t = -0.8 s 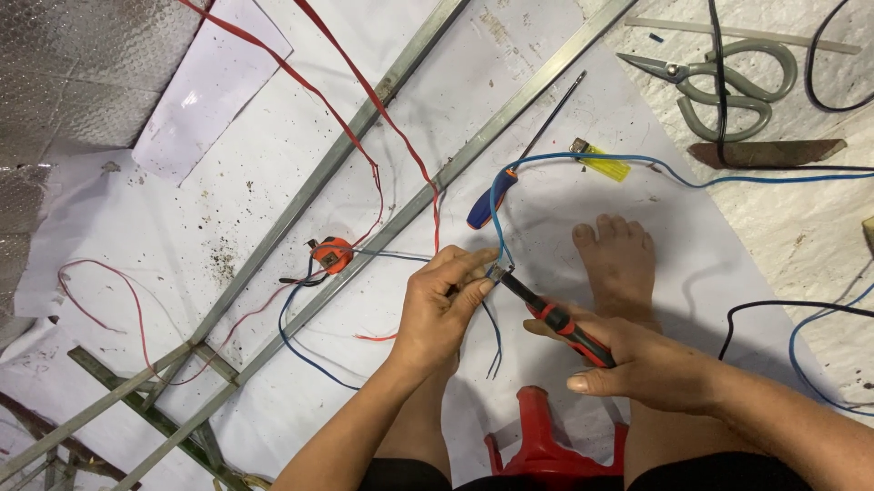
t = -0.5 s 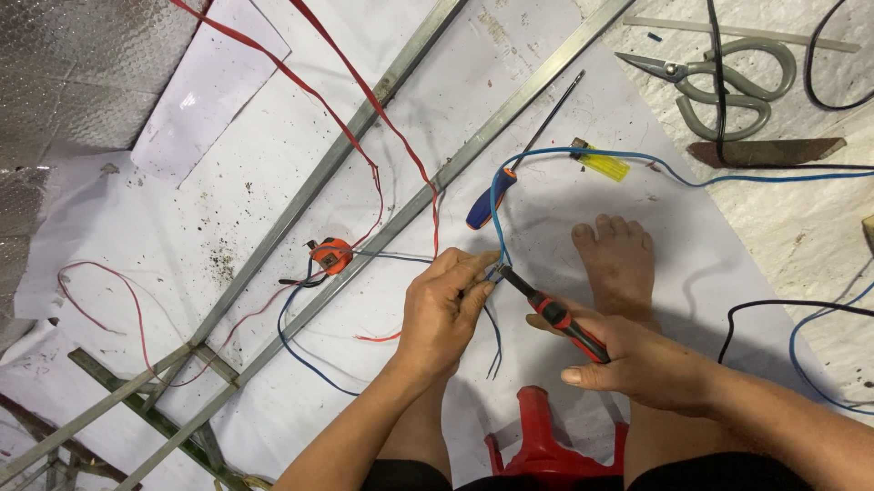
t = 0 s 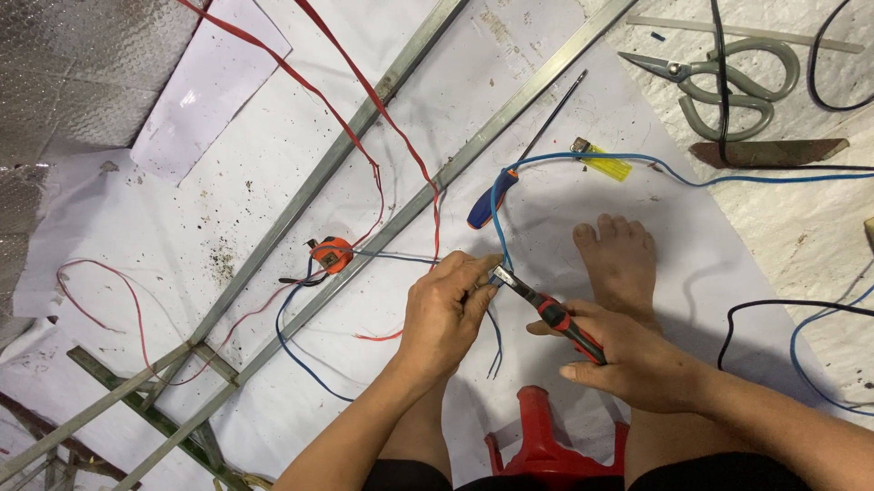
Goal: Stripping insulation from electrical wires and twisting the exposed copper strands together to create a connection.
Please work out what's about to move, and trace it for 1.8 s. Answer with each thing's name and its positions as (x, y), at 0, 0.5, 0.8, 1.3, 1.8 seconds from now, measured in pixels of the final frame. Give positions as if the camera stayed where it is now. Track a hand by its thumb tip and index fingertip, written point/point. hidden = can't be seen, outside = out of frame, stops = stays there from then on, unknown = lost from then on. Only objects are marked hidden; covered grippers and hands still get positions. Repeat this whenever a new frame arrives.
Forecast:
red and black pliers: (549, 311) (557, 315) (565, 302) (567, 305) (571, 293)
left hand: (491, 287)/(500, 258) (477, 276)/(484, 256) (473, 275)/(476, 264) (460, 273)/(472, 264) (466, 267)/(461, 259)
right hand: (566, 375)/(529, 329) (575, 381)/(546, 316) (597, 348)/(608, 299) (571, 366)/(545, 297) (578, 347)/(563, 288)

